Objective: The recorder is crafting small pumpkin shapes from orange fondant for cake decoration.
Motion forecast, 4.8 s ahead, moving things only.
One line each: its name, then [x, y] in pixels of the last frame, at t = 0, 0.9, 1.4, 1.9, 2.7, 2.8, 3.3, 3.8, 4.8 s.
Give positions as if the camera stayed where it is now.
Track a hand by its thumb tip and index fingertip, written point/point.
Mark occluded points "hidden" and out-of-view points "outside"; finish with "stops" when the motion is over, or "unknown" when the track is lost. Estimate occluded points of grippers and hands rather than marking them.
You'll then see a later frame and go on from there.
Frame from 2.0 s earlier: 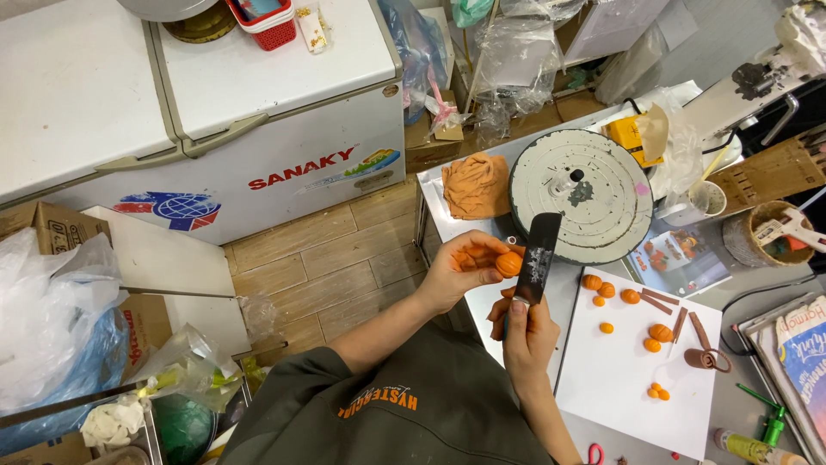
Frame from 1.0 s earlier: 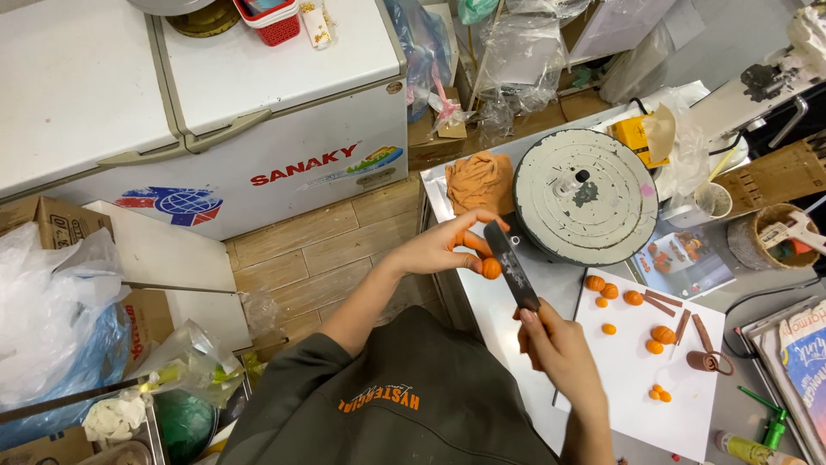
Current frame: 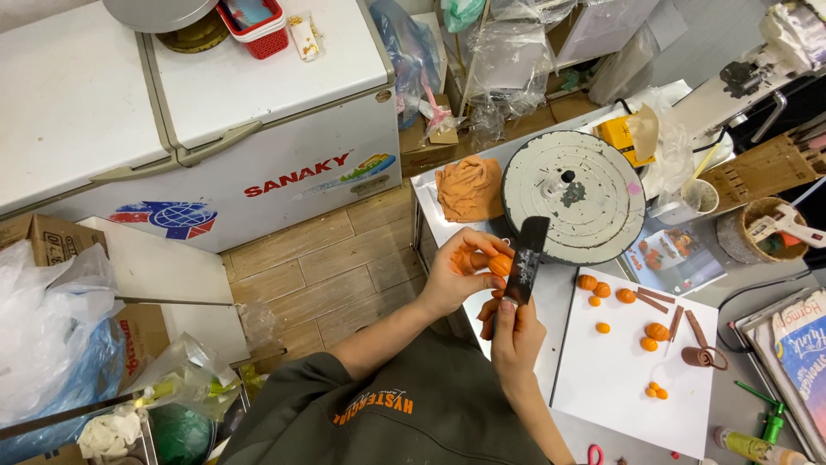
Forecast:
ridged orange fondant pumpkin: [499, 265] [485, 271] [509, 286] [527, 315] [548, 329] [543, 330] [542, 325] [522, 302] [534, 320]
palette knife with blue handle: [521, 271] [571, 273] [525, 302] hidden hidden hidden hidden hidden hidden
left hand: [501, 283]/[491, 252] [483, 289]/[495, 263] [495, 295]/[515, 273] [514, 321]/[537, 310] [538, 334]/[547, 312] [534, 335]/[544, 315] [535, 348]/[549, 314] [523, 316]/[532, 294] [524, 335]/[532, 309]
right hand: [507, 300]/[497, 294] [565, 307]/[549, 300] [521, 329]/[536, 312] [571, 295]/[529, 266] [630, 317]/[596, 248] [621, 310]/[585, 247] [627, 315]/[590, 248] [536, 308]/[517, 293] [612, 300]/[576, 239]

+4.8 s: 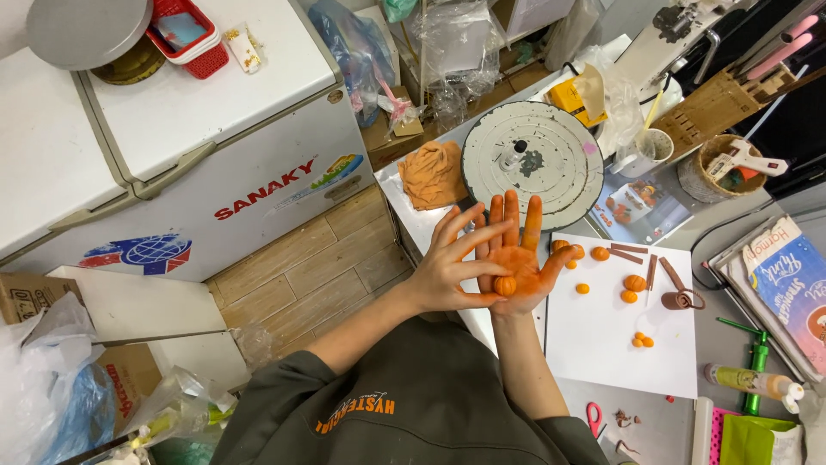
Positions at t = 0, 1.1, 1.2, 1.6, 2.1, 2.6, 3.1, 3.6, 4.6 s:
ridged orange fondant pumpkin: [505, 285] [503, 285] [505, 286] [503, 287] [501, 280] [498, 278] [498, 275] [498, 272] [455, 300]
left hand: [498, 302]/[501, 275] [496, 294]/[496, 274] [498, 293]/[500, 275] [499, 295]/[499, 280] [496, 289]/[498, 270] [492, 296]/[504, 269] [480, 274]/[503, 264] [490, 282]/[495, 259] [458, 313]/[465, 290]
right hand: [576, 253]/[535, 201] [580, 256]/[530, 201] [580, 257]/[531, 200] [582, 257]/[531, 201] [579, 251]/[532, 193] [572, 249]/[517, 194] [545, 235]/[498, 205] [580, 258]/[533, 196] [482, 293]/[452, 280]

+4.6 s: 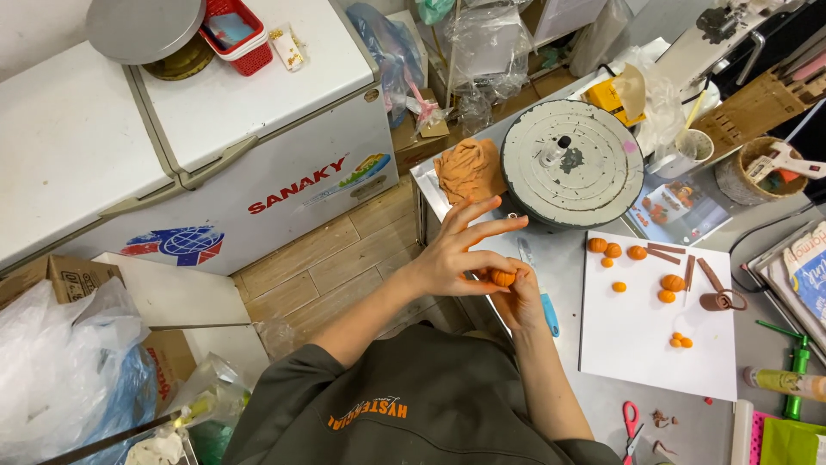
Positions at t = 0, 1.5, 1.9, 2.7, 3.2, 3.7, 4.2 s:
ridged orange fondant pumpkin: [503, 276] [712, 353] [664, 297] [674, 279] stops
left hand: [506, 289]/[514, 266] [689, 360]/[700, 347] [649, 305]/[660, 291] [655, 267]/[656, 264] [710, 456]/[714, 400] outside [686, 451]/[706, 427]
right hand: [523, 275]/[491, 263] [721, 379]/[679, 355] [664, 411]/[636, 398] [667, 407]/[646, 397] [688, 395]/[649, 365] [804, 393]/[769, 333] [807, 374]/outside

